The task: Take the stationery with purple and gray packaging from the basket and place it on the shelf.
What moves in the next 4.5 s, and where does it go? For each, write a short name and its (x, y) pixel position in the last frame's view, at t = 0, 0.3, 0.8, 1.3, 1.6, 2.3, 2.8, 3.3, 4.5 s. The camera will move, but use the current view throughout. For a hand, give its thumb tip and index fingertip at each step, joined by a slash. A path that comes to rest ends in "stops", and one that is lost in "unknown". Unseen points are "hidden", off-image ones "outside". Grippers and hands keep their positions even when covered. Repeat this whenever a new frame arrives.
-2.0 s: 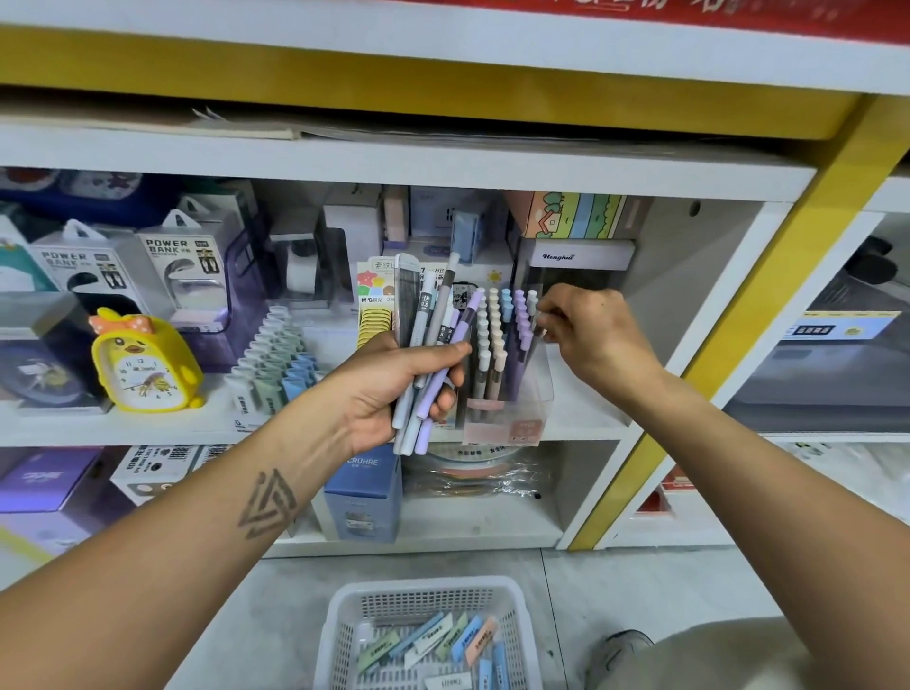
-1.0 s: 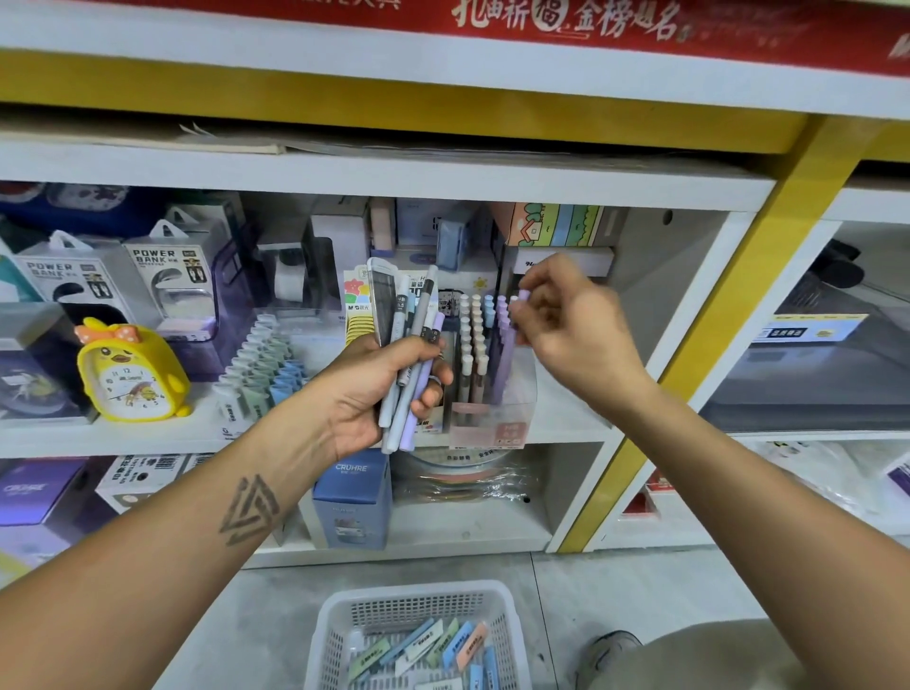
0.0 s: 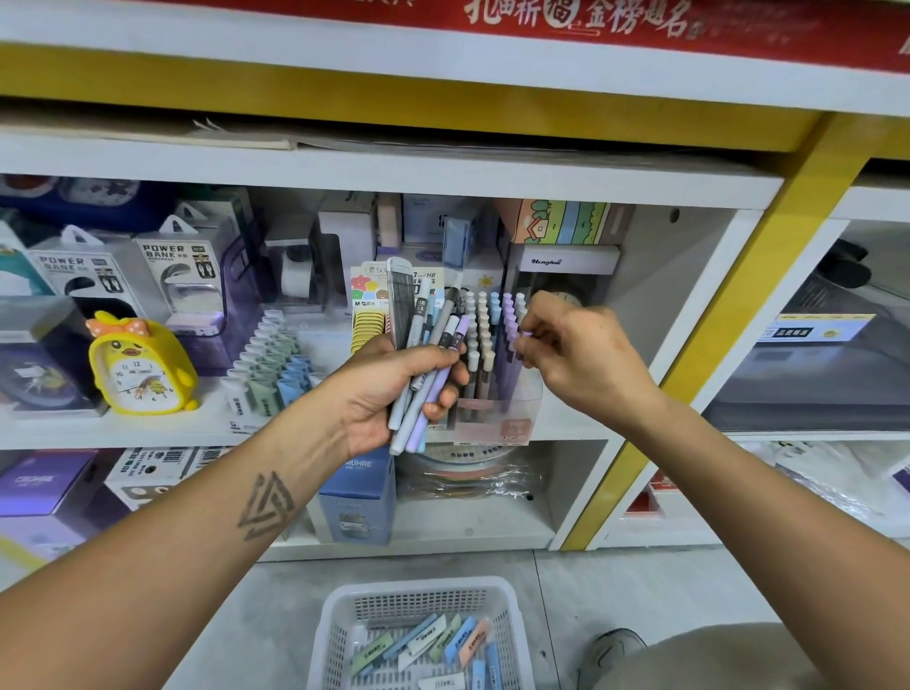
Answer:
purple mechanical pencil: (438, 384) (443, 389) (517, 347) (513, 373) (511, 384) hidden hidden hidden hidden
gray mechanical pencil: hidden hidden (433, 394) (435, 394) (444, 393) (560, 345) (533, 341) hidden hidden
gray mechanical pencil: hidden hidden hidden hidden hidden hidden (461, 347) (470, 343) (529, 352)
gray pencil lead case: (401, 302) (408, 303) (404, 307) (404, 308) (408, 310) (406, 308) (428, 322) (435, 319) (421, 316)
left hand: (460, 361)/(464, 361) (467, 364)/(472, 366) (459, 358)/(460, 367) (461, 361)/(465, 362) (471, 366)/(479, 367) (467, 364)/(469, 363) (476, 375)/(481, 375) (484, 378)/(488, 382) (470, 372)/(479, 378)
right hand: (520, 340)/(531, 338) (506, 336)/(510, 348) (561, 286)/(561, 273) (518, 347)/(526, 341) (517, 360)/(522, 365) (588, 279)/(576, 276) (546, 324)/(547, 324) (522, 302)/(513, 304) (542, 321)/(534, 320)

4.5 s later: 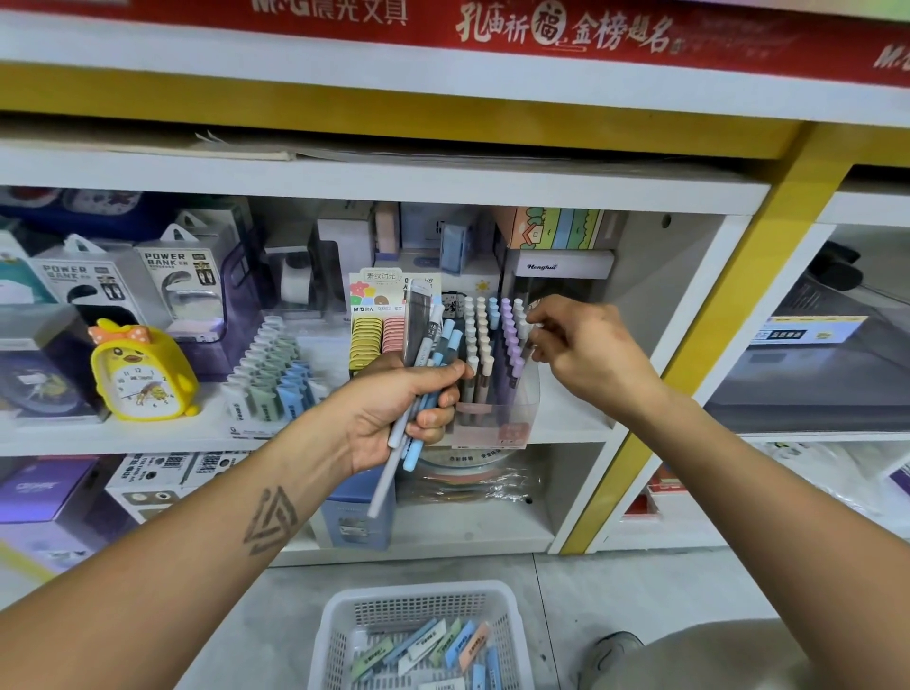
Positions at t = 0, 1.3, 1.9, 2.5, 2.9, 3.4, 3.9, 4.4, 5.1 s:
bunch of pastel mechanical pencils: (421, 390) (314, 333) (374, 353) (416, 393) (421, 399) (426, 397) (429, 398) (426, 408) (425, 408)
gray mechanical pencil: (392, 462) (378, 390) (474, 335) (544, 336) (526, 366) (526, 363) (522, 374) hidden hidden
gray mechanical pencil: hidden hidden hidden (412, 379) (421, 382) (428, 380) (434, 384) (474, 361) (533, 353)
gray pencil lead case: (418, 322) (312, 273) (325, 305) (398, 319) (410, 329) (417, 323) (410, 327) stops
left hand: (467, 376)/(475, 382) (323, 283)/(333, 308) (400, 316)/(392, 333) (464, 356)/(441, 367) (472, 366)/(447, 377) (448, 323)/(453, 380) (458, 335)/(449, 374) (458, 342)/(458, 377) (448, 366)/(449, 384)
right hand: (537, 326)/(529, 325) (379, 430)/(385, 377) (465, 388)/(485, 252) (551, 307)/(567, 289) (528, 339)/(541, 330) (535, 330)/(547, 328) (528, 340)/(537, 350) (507, 307)/(501, 298) (542, 317)/(549, 306)

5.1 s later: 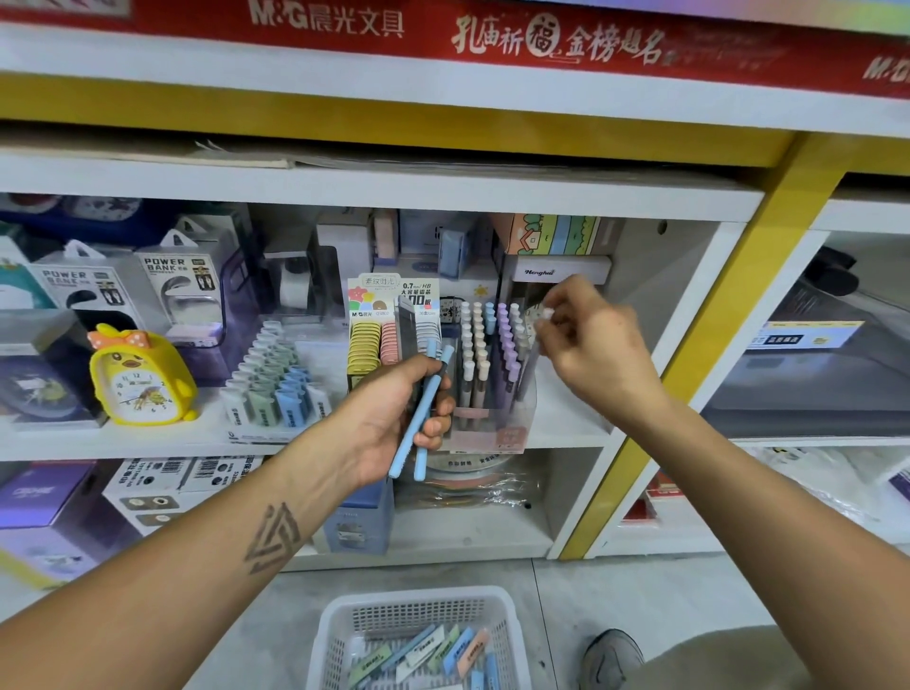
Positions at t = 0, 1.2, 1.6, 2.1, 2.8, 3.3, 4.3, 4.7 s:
blue mechanical pencil: (421, 413) (445, 398) (504, 331) (494, 353) hidden hidden hidden hidden
blue mechanical pencil: (425, 420) (436, 406) (416, 404) (419, 405) (437, 402) (512, 335) (489, 359) hidden
gray pencil lead case: (407, 333) (397, 332) (384, 331) (387, 331) (409, 337) (402, 331) (420, 340) (428, 336)
left hand: (445, 371)/(446, 389) (450, 359)/(471, 377) (428, 357)/(448, 380) (431, 360)/(452, 381) (451, 382)/(475, 386) (433, 373)/(447, 382) (419, 353)/(415, 359) (413, 368)/(420, 353)
right hand: (540, 322)/(546, 311) (482, 325)/(484, 323) (517, 293)/(516, 285) (500, 316)/(504, 311) (487, 320)/(484, 320) (533, 276)/(527, 262) (491, 339)/(492, 343) (438, 297)/(437, 285)

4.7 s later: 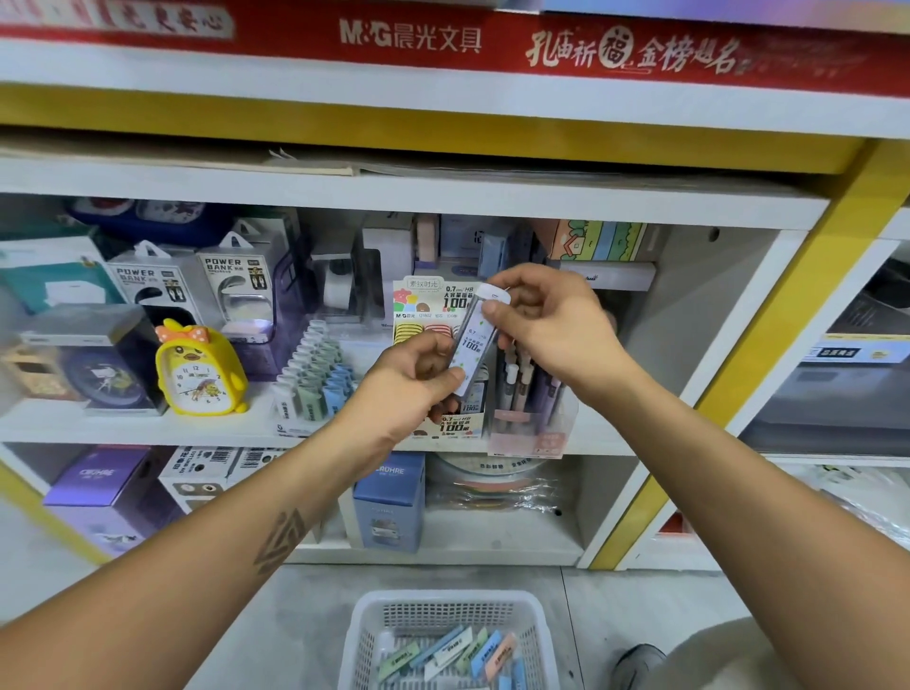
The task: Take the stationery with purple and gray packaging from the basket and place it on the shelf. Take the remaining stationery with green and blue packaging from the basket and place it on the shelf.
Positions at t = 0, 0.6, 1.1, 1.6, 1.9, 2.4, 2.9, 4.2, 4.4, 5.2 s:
gray pencil lead case: (475, 339) (473, 380) (472, 379) (485, 315) (474, 336) (467, 342) hidden hidden hidden hidden
left hand: (458, 370)/(466, 355) (406, 409)/(423, 343) (404, 413)/(422, 345) (408, 412)/(424, 344) (407, 409)/(424, 345) (404, 410)/(424, 357) (406, 412)/(425, 350) outside/(395, 645) outside/(406, 647) (469, 659)/(465, 667)
right hand: (487, 301)/(486, 289) (474, 359)/(477, 349) (476, 355)/(478, 349) (501, 292)/(498, 284) (473, 321)/(471, 309) (449, 346)/(455, 321) (454, 371)/(462, 336) outside/(507, 648) (489, 688)/(511, 645) (466, 685)/(473, 655)

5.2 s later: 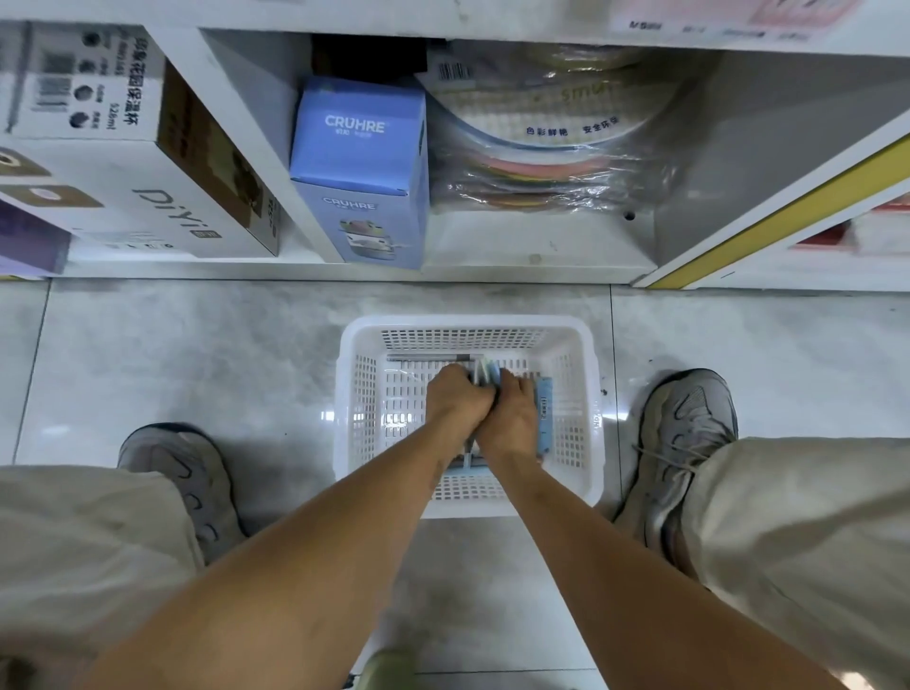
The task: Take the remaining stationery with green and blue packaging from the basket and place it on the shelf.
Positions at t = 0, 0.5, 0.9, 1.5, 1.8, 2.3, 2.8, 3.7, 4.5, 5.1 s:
bunch of pastel lead cases: (483, 377) (444, 405) (427, 391) (414, 408) (403, 393) (324, 347) hidden hidden hidden hidden
green pencil lead case: hidden hidden hidden (429, 438) (430, 412) (407, 337) hidden hidden hidden hidden
white pencil lead case: hidden hidden hidden hidden hidden (406, 362) (286, 83) hidden hidden hidden
left hand: (492, 384)/(487, 390) (468, 385)/(460, 391) (445, 375)/(441, 376) (436, 387)/(430, 381) (428, 362)/(412, 367) (399, 236)/(379, 252) unknown
right hand: (488, 405)/(496, 376) (458, 427)/(441, 401) (505, 399)/(492, 372) (504, 431)/(505, 416) (449, 390)/(440, 415) (443, 357)/(436, 342) unknown

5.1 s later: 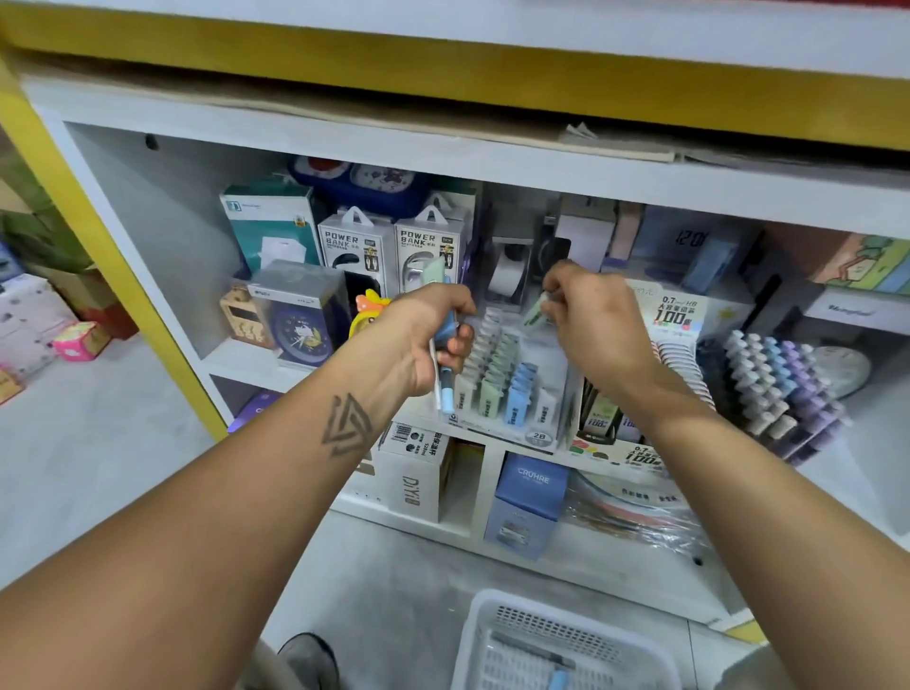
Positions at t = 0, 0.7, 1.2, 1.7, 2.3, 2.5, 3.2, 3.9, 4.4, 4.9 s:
bunch of pastel lead cases: (445, 334) (442, 330) (442, 308) (461, 316) (474, 323) (475, 328) (473, 337) (474, 348) stops
green pencil lead case: (537, 309) (505, 347) hidden hidden hidden hidden hidden hidden hidden hidden
white pencil lead case: (435, 373) (437, 360) (451, 332) (529, 320) (538, 327) (546, 328) (571, 365) (546, 382) (550, 383) hidden
left hand: (472, 319)/(463, 316) (469, 305)/(458, 304) (439, 263)/(439, 276) (500, 293)/(495, 311) (509, 332)/(510, 329) (510, 346)/(508, 334) (511, 333)/(507, 335) (503, 348)/(509, 341) (509, 342)/(517, 342) (516, 343)/(522, 346)
right hand: (559, 301)/(552, 293) (539, 342)/(520, 332) (466, 370)/(460, 316) (532, 346)/(524, 333) (573, 323)/(569, 311) (573, 335)/(567, 307) (569, 344)/(572, 339) (554, 369)/(552, 369) (551, 372)/(558, 371) (548, 362)/(536, 363)

